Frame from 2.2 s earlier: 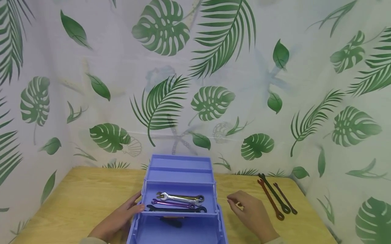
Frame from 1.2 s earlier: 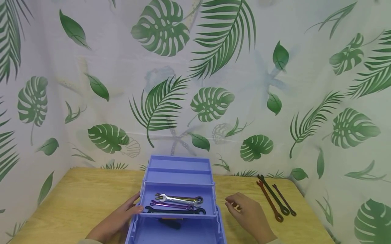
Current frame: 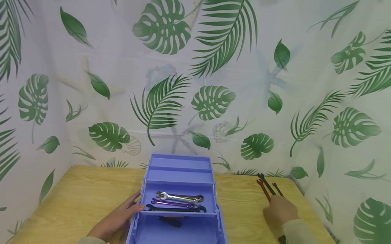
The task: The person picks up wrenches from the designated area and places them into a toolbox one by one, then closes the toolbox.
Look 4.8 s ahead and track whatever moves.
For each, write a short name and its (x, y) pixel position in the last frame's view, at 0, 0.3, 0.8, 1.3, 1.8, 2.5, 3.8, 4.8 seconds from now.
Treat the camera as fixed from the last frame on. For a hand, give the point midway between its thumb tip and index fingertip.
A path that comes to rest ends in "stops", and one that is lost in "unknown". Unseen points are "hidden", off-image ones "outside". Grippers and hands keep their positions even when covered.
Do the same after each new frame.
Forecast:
red wrench: (269, 198) (269, 198) (270, 199) (269, 199) (267, 192) (258, 194) (252, 191) (239, 184)
right hand: (269, 202) (273, 204) (277, 204) (277, 207) (273, 196) (265, 198) (261, 194) (252, 187)

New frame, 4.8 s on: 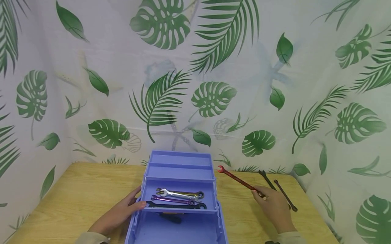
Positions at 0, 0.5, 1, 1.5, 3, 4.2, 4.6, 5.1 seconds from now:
red wrench: (241, 182) (237, 180) (235, 177) (224, 181) (207, 194) (181, 199) stops
right hand: (253, 184) (251, 182) (249, 181) (240, 183) (226, 193) (205, 194) (207, 190) (228, 188)

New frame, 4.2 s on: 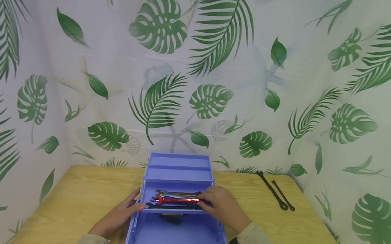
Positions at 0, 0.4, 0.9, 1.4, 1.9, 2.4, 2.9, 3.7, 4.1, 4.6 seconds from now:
right hand: (204, 195) (205, 190) (226, 188) (232, 192) (238, 194) (262, 193) (280, 196) (277, 199) (275, 199) (273, 201)

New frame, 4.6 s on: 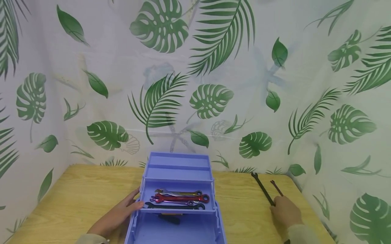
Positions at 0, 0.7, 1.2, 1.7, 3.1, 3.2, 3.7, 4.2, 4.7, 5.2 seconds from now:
long black wrench: (266, 193) (266, 189) (258, 190) (255, 187) (242, 177) (242, 177) (236, 176) (225, 180) (216, 189) (210, 197)
right hand: (272, 201) (272, 191) (266, 192) (265, 191) (256, 182) (255, 181) (251, 180) (242, 183) (234, 189) (228, 193)

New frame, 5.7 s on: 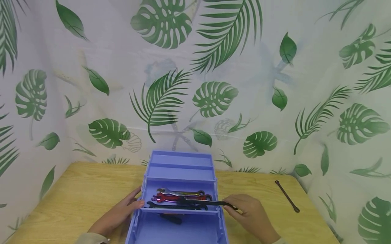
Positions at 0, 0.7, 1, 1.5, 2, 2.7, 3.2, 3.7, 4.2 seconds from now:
long black wrench: (206, 203) (183, 198) (182, 201) (182, 203) stops
right hand: (226, 197) (209, 195) (205, 195) (209, 193) (230, 189) (237, 191) stops

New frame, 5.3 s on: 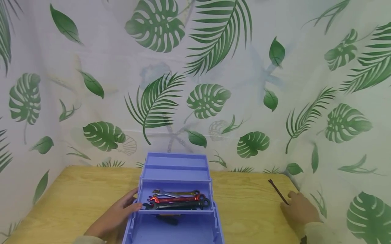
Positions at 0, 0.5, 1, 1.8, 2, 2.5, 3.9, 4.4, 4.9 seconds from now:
small dark brown wrench: (280, 194) (280, 193) (278, 192) (275, 191) (274, 190) (268, 191) (259, 196) (251, 197) (244, 198)

